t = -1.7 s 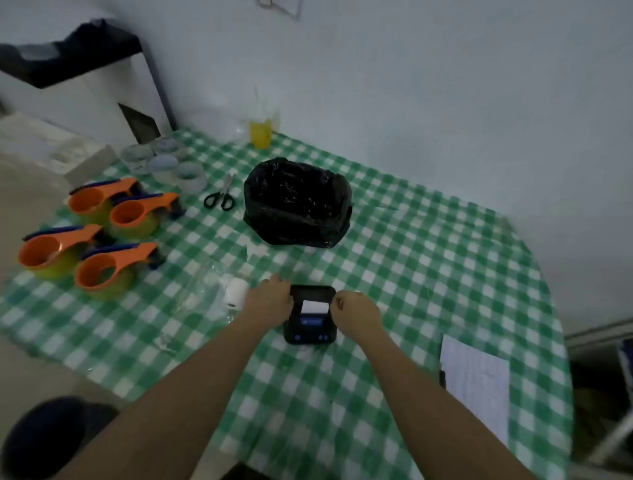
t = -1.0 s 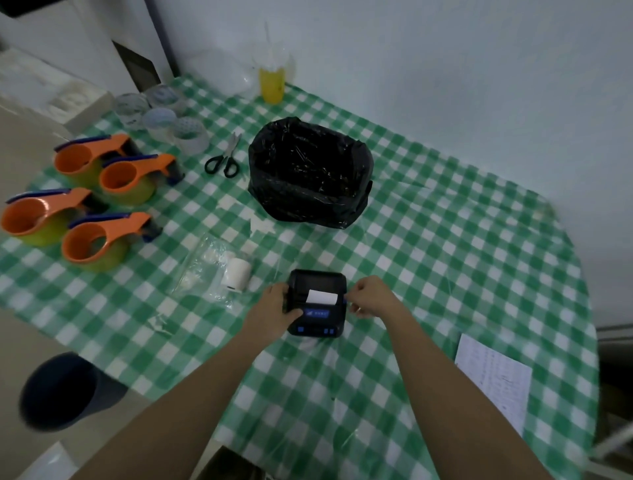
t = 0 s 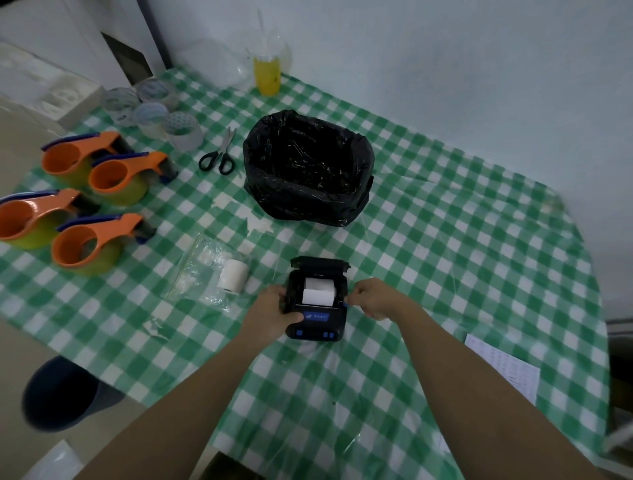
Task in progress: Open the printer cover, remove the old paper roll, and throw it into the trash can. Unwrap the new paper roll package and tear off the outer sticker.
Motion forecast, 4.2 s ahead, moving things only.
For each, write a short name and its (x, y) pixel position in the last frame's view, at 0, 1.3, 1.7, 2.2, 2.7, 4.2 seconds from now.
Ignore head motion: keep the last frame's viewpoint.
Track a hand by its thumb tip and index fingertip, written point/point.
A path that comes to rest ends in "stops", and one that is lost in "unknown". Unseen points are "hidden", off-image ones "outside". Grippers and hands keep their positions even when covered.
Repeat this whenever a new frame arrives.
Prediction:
old white paper roll: (318, 291) (331, 213) (319, 151) (304, 169) stops
clear plastic bag: (205, 271) (205, 271) (205, 271) (205, 271) (214, 276) (243, 284)
left hand: (300, 318)/(288, 296) (291, 218)/(300, 217) (277, 170)/(285, 170) (245, 226)/(243, 220) (189, 259)/(185, 268) (218, 263)/(214, 267)
right hand: (345, 300)/(356, 304) (351, 215)/(348, 218) (326, 159)/(333, 147) (295, 245)/(288, 238) (257, 286)/(253, 281) (277, 277)/(278, 279)

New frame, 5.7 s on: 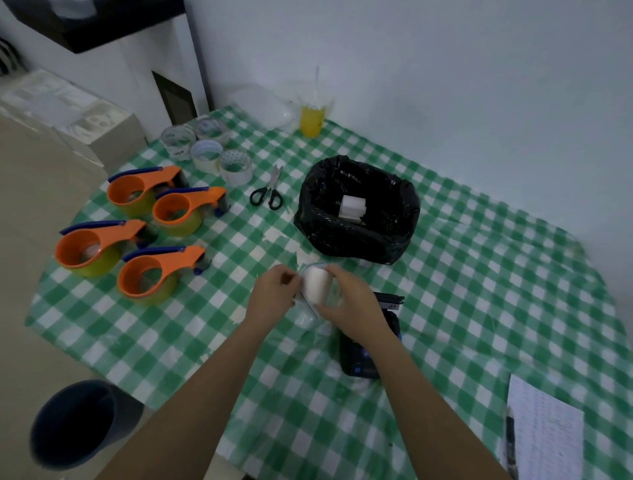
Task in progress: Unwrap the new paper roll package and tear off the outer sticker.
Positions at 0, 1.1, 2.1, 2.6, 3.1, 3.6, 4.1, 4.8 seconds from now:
new white paper roll: (315, 285) (434, 214) (448, 219) (454, 219) (455, 221) (450, 224) (431, 236) (430, 240)
clear plastic bag: (306, 301) hidden hidden hidden hidden hidden (373, 212) (373, 212)
small white and red sticker: hidden hidden (449, 210) (459, 208) (462, 210) (461, 210) (408, 197) (372, 203)
left hand: (298, 275)/(299, 281) (439, 214)/(449, 198) (449, 223)/(442, 213) (453, 232)/(448, 215) (462, 221)/(459, 212) (445, 205)/(449, 210) (397, 189)/(404, 196) (366, 203)/(367, 199)
right hand: (316, 301)/(322, 264) (454, 210)/(424, 214) (475, 208)/(436, 210) (487, 208)/(440, 210) (490, 210)/(443, 213) (489, 214)/(440, 213) (461, 228)/(424, 227) (453, 228)/(432, 235)

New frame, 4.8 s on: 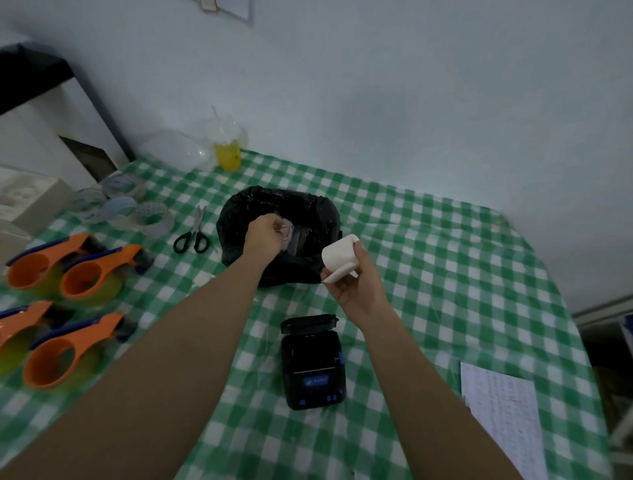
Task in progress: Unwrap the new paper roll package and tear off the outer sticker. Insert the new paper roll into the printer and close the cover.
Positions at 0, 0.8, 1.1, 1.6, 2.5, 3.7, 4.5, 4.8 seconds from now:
new white paper roll: (340, 255) (330, 265) (332, 272) (352, 311) (303, 356) (309, 354) (311, 352) (311, 360)
left hand: (277, 231)/(280, 227) (340, 279)/(339, 240) (341, 283)/(337, 252) (350, 301)/(355, 297) (300, 330)/(313, 337) (277, 335)/(278, 317) (290, 331)/(288, 332) (294, 351)/(286, 355)
right hand: (352, 242)/(339, 251) (346, 248)/(320, 257) (353, 285)/(345, 275) (389, 350)/(364, 309) (303, 359)/(310, 364) (321, 364)/(324, 362) (325, 372)/(323, 370) (327, 372)/(325, 369)

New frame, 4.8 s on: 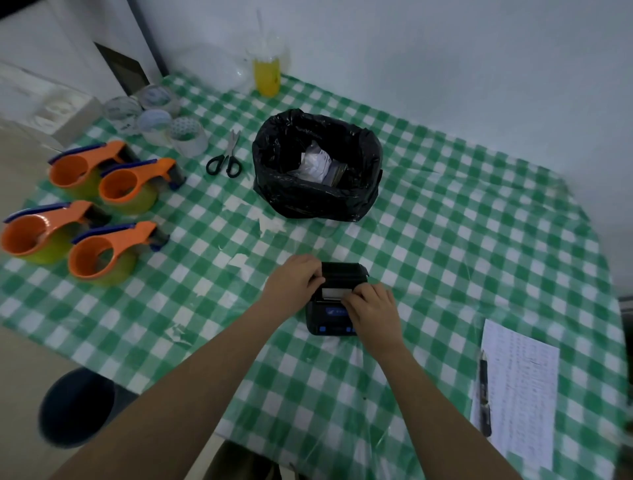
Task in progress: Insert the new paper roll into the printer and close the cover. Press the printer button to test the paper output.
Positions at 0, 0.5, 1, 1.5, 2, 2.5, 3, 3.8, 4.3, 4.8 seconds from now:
left hand: (321, 280)/(313, 282) (317, 299)/(325, 281) (323, 318)/(326, 278) (324, 317)/(328, 278) (323, 319)/(327, 280) (320, 332)/(308, 289) (322, 328)/(308, 293) stops
right hand: (350, 306)/(348, 303) (348, 300)/(348, 303) (363, 309)/(348, 285) (357, 303)/(347, 288) (357, 306)/(347, 286) (362, 319)/(367, 300) stops

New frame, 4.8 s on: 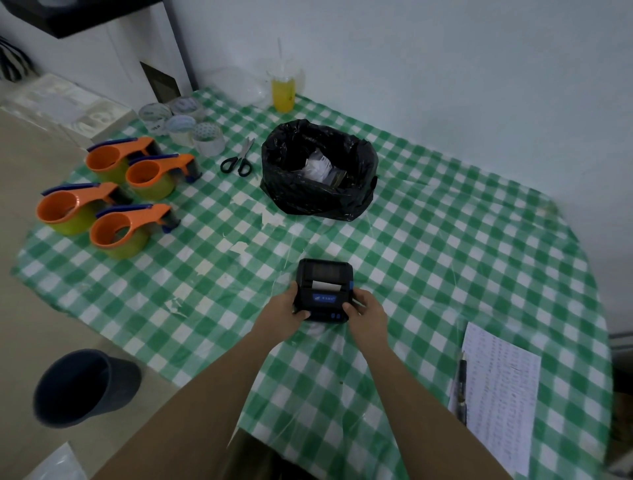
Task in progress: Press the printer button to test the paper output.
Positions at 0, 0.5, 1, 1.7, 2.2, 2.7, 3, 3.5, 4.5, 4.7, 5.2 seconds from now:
new white paper roll: (326, 286) (326, 286) (326, 287) (326, 286) (326, 286) (326, 286) (327, 282) (328, 275) stops
left hand: (307, 310)/(300, 280) (306, 310)/(300, 282) (306, 310)/(298, 279) (309, 303)/(305, 282) (305, 300)/(304, 279) (306, 301)/(304, 280) (306, 302)/(304, 278) (307, 301)/(303, 278) (306, 301)/(304, 280) (306, 301)/(304, 281) (300, 297)/(295, 288)
right hand: (347, 306)/(353, 290) (348, 306)/(352, 290) (348, 306)/(351, 291) (348, 305)/(351, 294) (338, 316)/(352, 292) stops

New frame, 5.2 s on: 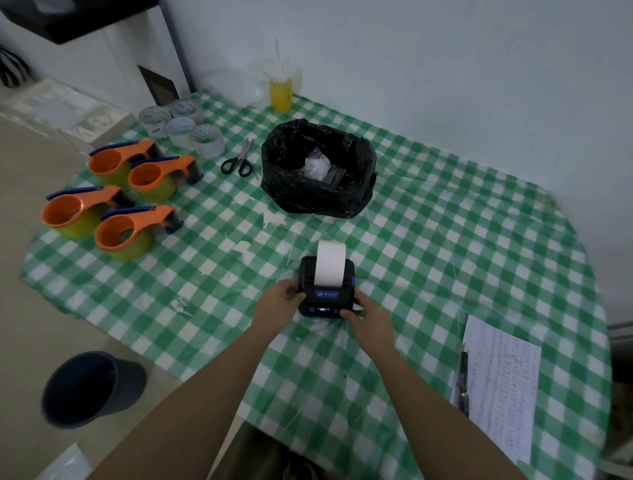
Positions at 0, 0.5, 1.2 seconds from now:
left hand: (303, 294)/(298, 285) (290, 297)/(292, 296) (291, 294)/(294, 293)

